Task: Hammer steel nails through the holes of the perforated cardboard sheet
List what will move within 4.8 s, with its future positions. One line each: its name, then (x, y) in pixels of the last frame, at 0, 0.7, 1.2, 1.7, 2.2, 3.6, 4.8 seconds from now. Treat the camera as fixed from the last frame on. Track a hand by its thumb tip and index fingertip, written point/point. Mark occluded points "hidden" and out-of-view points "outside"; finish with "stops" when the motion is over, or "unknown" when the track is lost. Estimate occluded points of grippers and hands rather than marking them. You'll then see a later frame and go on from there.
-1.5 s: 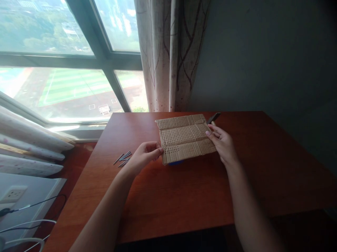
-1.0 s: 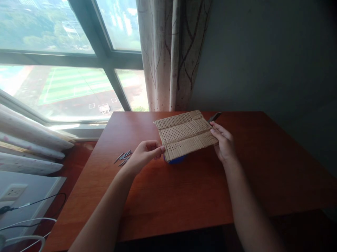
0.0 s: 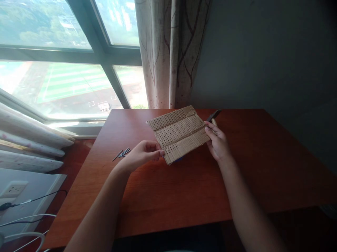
perforated cardboard sheet: (179, 133) (179, 132) (183, 135) (186, 137) stops
left hand: (167, 155)/(160, 158) (168, 151)/(160, 156) (162, 151)/(155, 156) (160, 147)/(154, 154) (162, 147)/(154, 154) (163, 149)/(156, 155) (164, 149)/(156, 156)
right hand: (206, 128)/(205, 122) (206, 127)/(205, 123) (210, 130)/(209, 132) (210, 132)/(214, 142) (212, 132)/(216, 141) (174, 145)/(169, 137) (177, 146)/(171, 137)

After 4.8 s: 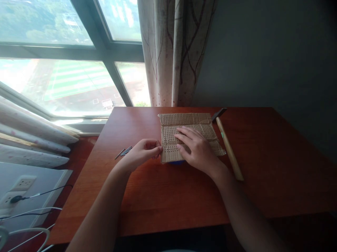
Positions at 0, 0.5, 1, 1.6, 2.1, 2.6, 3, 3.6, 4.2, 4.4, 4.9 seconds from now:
bunch of steel nails: (125, 152) (125, 152) (125, 152) (125, 152) (125, 152) (130, 153) (133, 154) (140, 151) (141, 152) stops
left hand: (167, 149)/(159, 155) (167, 149)/(159, 156) (166, 149)/(159, 156) (162, 142)/(156, 152) (131, 137)/(129, 140) (131, 156)/(124, 145) (132, 153)/(132, 147) (138, 151)/(138, 146) (134, 157)/(131, 156) (133, 157)/(132, 157) (136, 157)/(136, 157)
right hand: (180, 145)/(174, 136) (184, 146)/(178, 138) (185, 146)/(180, 139) stops

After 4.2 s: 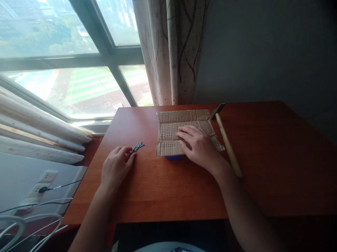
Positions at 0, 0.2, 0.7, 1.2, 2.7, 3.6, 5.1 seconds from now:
left hand: (134, 153)/(132, 153) (133, 153)/(134, 153) (136, 153)/(137, 153) (139, 151)/(139, 147) (144, 140)/(143, 134) (143, 141)/(140, 135) (140, 149)/(140, 140)

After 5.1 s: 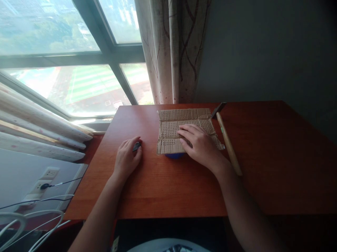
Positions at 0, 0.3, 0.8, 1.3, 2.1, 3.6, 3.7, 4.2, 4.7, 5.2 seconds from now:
left hand: (140, 147)/(141, 138) (139, 149)/(139, 139) (136, 148)/(136, 139) (137, 147)/(138, 139) (138, 145)/(138, 143) (171, 141)/(171, 140) (171, 140)/(172, 140) stops

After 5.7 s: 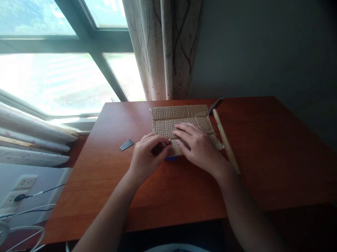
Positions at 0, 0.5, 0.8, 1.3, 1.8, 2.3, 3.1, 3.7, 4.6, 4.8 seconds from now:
wooden-handled hammer: (220, 126) (220, 126) (219, 124) (221, 122) (195, 139) (199, 136) (197, 140) stops
right hand: (179, 140)/(171, 134) (222, 115)/(223, 110) (216, 122)/(217, 128) (225, 128)/(231, 138) (205, 144)/(218, 154) (206, 145)/(221, 155) (204, 147)/(217, 156) (204, 148)/(213, 156) stops

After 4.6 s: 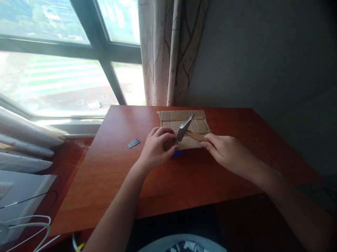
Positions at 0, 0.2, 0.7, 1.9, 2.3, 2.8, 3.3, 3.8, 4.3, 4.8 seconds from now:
wooden-handled hammer: (199, 137) (199, 137) (260, 122) (246, 115) (244, 115) (243, 114) (246, 116) stops
left hand: (176, 146)/(176, 140) (176, 146)/(176, 140) (176, 146)/(177, 141) (175, 145)/(177, 139) (176, 145)/(177, 138) (176, 144)/(176, 137) (135, 137)/(134, 138) (135, 145)/(135, 146) (136, 145)/(134, 149) (158, 137)/(156, 135)
right hand: (202, 143)/(209, 149) (204, 142)/(210, 148) (242, 114)/(242, 131) (236, 108)/(231, 123) (235, 108)/(230, 123) (232, 108)/(228, 123) (234, 109)/(231, 123) stops

